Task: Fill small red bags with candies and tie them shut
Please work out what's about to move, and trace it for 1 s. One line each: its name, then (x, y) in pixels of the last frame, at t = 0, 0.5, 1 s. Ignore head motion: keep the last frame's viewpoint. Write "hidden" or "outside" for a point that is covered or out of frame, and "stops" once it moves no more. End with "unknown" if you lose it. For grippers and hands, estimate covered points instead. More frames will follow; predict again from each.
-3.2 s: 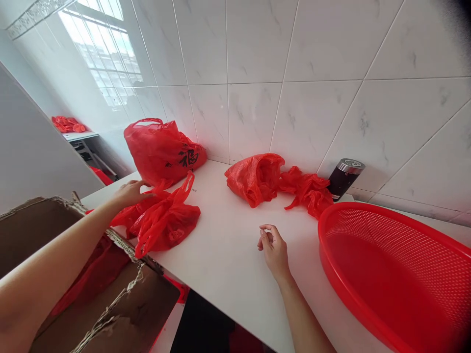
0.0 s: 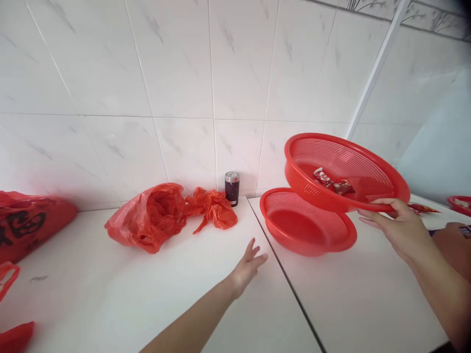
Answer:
small crumpled red plastic bag: (219, 211) (213, 242) (204, 287)

